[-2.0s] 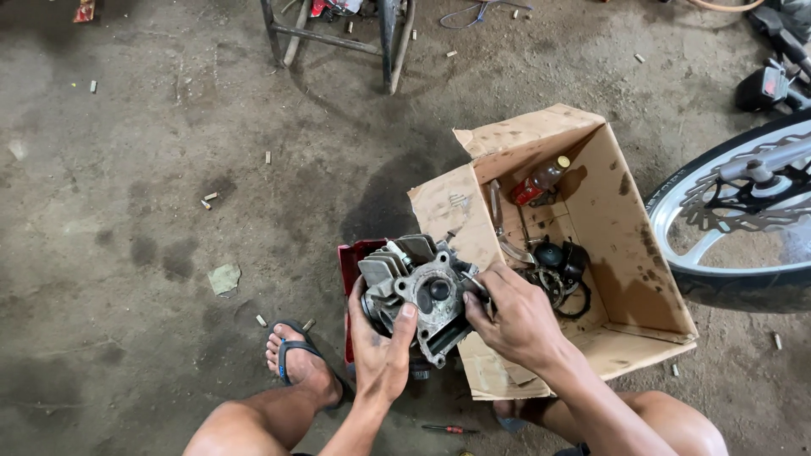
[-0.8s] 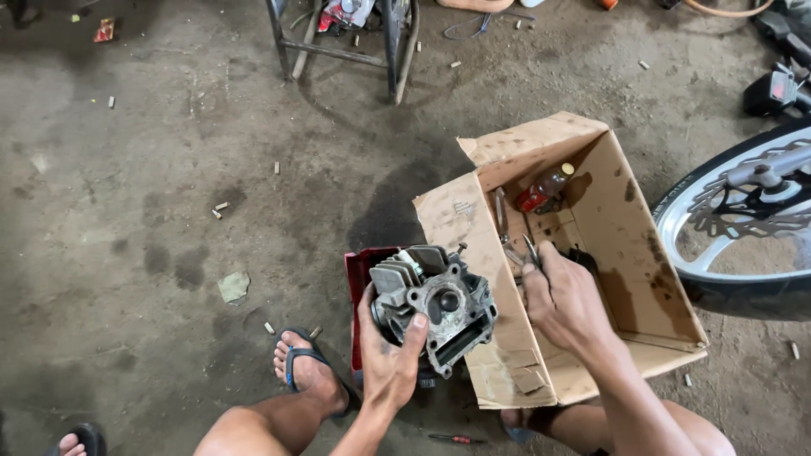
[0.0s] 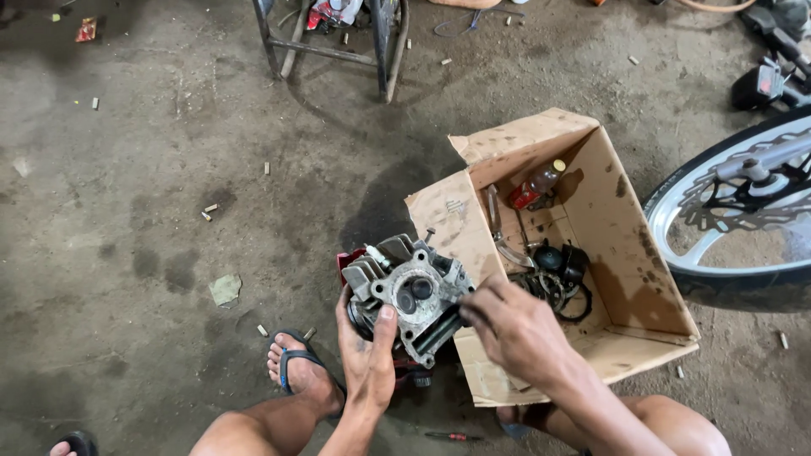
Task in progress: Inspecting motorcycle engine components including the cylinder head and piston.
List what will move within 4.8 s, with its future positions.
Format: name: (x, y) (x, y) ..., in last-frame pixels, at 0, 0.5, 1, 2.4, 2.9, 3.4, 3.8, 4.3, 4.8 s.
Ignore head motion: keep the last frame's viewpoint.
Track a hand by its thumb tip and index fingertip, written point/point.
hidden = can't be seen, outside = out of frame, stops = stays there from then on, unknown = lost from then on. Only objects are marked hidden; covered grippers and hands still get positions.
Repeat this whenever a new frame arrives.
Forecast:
left hand: (386, 314)/(359, 278) (378, 312)/(357, 279) (384, 313)/(355, 277) (385, 312)/(356, 279) (388, 313)/(351, 279) (400, 318)/(349, 278) (408, 320)/(349, 279) (403, 315)/(348, 278) (393, 312)/(345, 282)
right hand: (468, 308)/(467, 299) (467, 309)/(469, 300) (473, 311)/(475, 300) (479, 306)/(458, 287) (490, 296)/(477, 270) (470, 311)/(463, 281) (470, 310)/(464, 285) (462, 310)/(456, 284) (461, 297)/(455, 272)

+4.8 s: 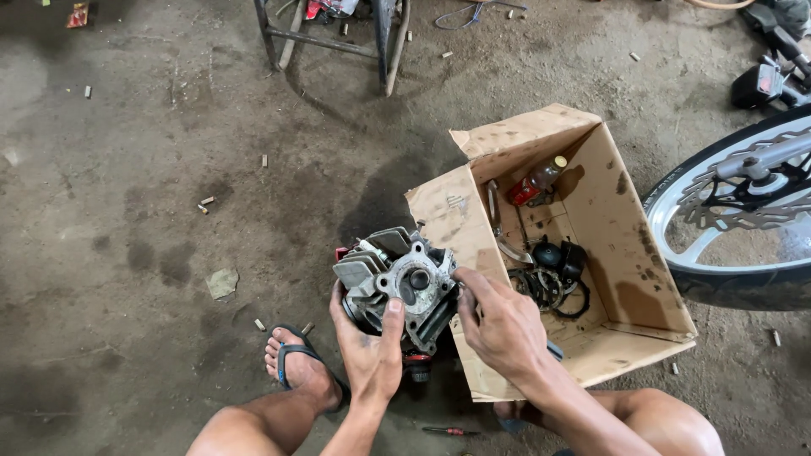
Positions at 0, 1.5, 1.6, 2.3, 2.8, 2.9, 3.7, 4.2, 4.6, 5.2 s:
thin metal scraper with blue handle: (476, 305) (469, 296) (469, 297) (466, 294) (467, 294) (463, 298) (467, 294) (470, 294) (477, 285) (474, 285)
left hand: (395, 308)/(346, 277) (379, 307)/(349, 279) (379, 307)/(352, 279) (380, 309)/(348, 278) (380, 310)/(347, 279) (379, 310)/(349, 280) (378, 309)/(347, 279) (377, 308)/(346, 278) (380, 307)/(352, 275) (394, 313)/(350, 276)
right hand: (463, 294)/(457, 268) (466, 299)/(461, 285) (466, 298)/(461, 284) (463, 293)/(460, 283) (463, 294)/(463, 290) (464, 299)/(463, 293) (467, 295)/(465, 286) (471, 296)/(467, 285) (467, 292)/(471, 276) (465, 294)/(476, 289)

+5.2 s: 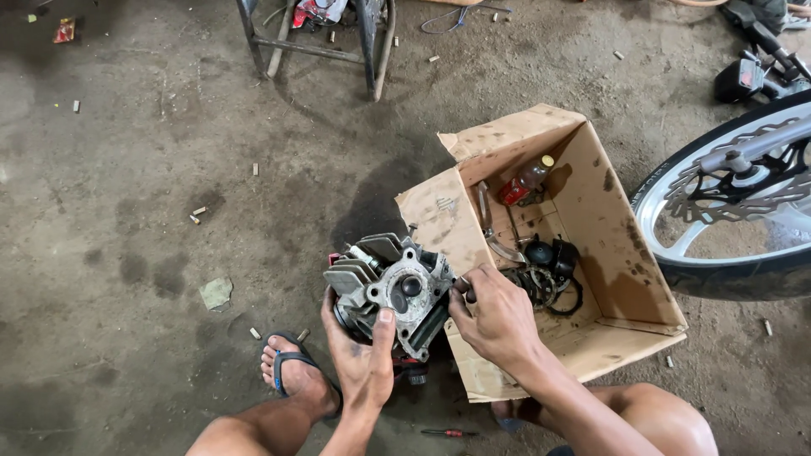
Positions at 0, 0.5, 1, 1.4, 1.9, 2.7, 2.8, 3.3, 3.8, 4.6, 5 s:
thin metal scraper with blue handle: (464, 288) (497, 261) (455, 294) (452, 300) (455, 302) (453, 303) (459, 298) (459, 299) (455, 303) (454, 307) (459, 300)
left hand: (385, 318)/(340, 282) (362, 313)/(331, 285) (374, 313)/(341, 285) stops
right hand: (456, 297)/(466, 291) (494, 271)/(492, 271) (454, 299)/(452, 285) (454, 304)/(448, 288) (456, 301)/(444, 283) (454, 304)/(450, 289) (456, 304)/(451, 290) (455, 302)/(452, 287) (453, 309)/(449, 295) stops

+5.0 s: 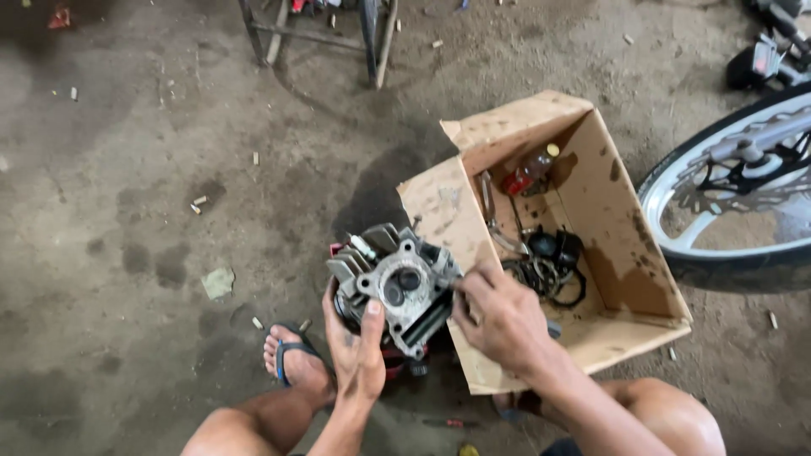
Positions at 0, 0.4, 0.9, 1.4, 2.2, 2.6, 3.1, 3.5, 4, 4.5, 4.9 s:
thin metal scraper with blue handle: (461, 293) (456, 301) (456, 299) (453, 299) (450, 306) (457, 291) (463, 294) (460, 288) (463, 290) (464, 293) (462, 297)

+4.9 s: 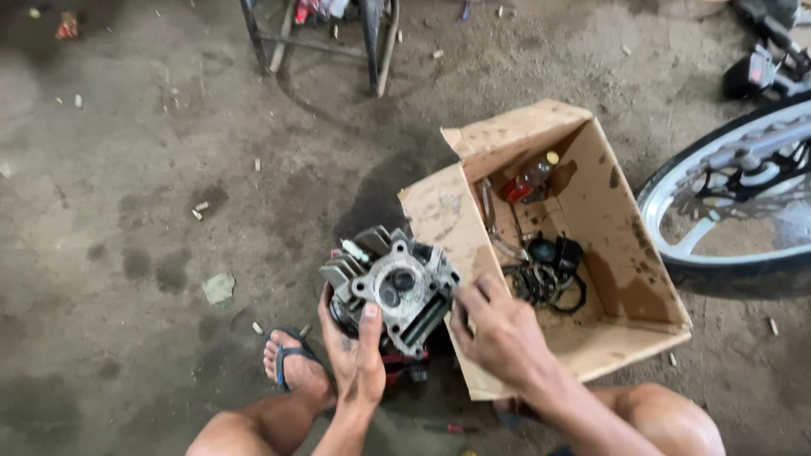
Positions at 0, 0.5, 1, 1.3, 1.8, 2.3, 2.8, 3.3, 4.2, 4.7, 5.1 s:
finned metal cylinder head: (389, 288) (389, 289) (392, 285) (394, 285) (392, 286) (395, 287) (395, 286) (398, 284) (411, 300) stops
thin metal scraper with blue handle: (461, 300) (460, 297) (457, 293) (459, 286) (455, 285) (460, 287) (451, 303) (437, 327) (440, 322) (439, 332) (438, 328)
left hand: (370, 312)/(339, 277) (369, 311)/(341, 276) (371, 310)/(342, 274) (372, 309)/(345, 274) (374, 312)/(345, 274) (376, 312)/(348, 272) (377, 309)/(346, 271) (381, 307)/(347, 271) (392, 313)/(361, 277) stops
right hand: (456, 309)/(456, 294) (458, 305)/(459, 290) (453, 301)/(454, 287) (455, 296)/(456, 281) (452, 296)/(450, 278) (456, 298)/(451, 281) (445, 312)/(442, 299) (432, 340)/(424, 320) (436, 332)/(429, 316) (437, 342)/(428, 325) (436, 341)/(427, 327)

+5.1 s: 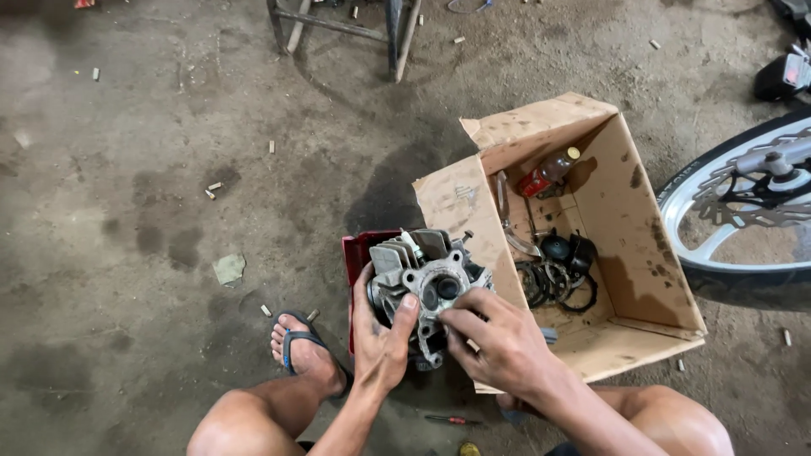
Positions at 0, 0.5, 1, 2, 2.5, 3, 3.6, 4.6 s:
finned metal cylinder head: (428, 290) (428, 294) (433, 297) (436, 300) (437, 307) stops
left hand: (408, 304)/(376, 266) (408, 306)/(380, 266) (413, 307)/(387, 265) (419, 310)/(396, 266) (419, 312)/(404, 272) stops
right hand: (450, 333)/(441, 319) (449, 340)/(442, 323) (451, 336)/(444, 320) (453, 339)/(448, 324) (456, 334)/(451, 318) (457, 328)/(454, 315) (456, 332)/(452, 317) (458, 323)/(458, 306)

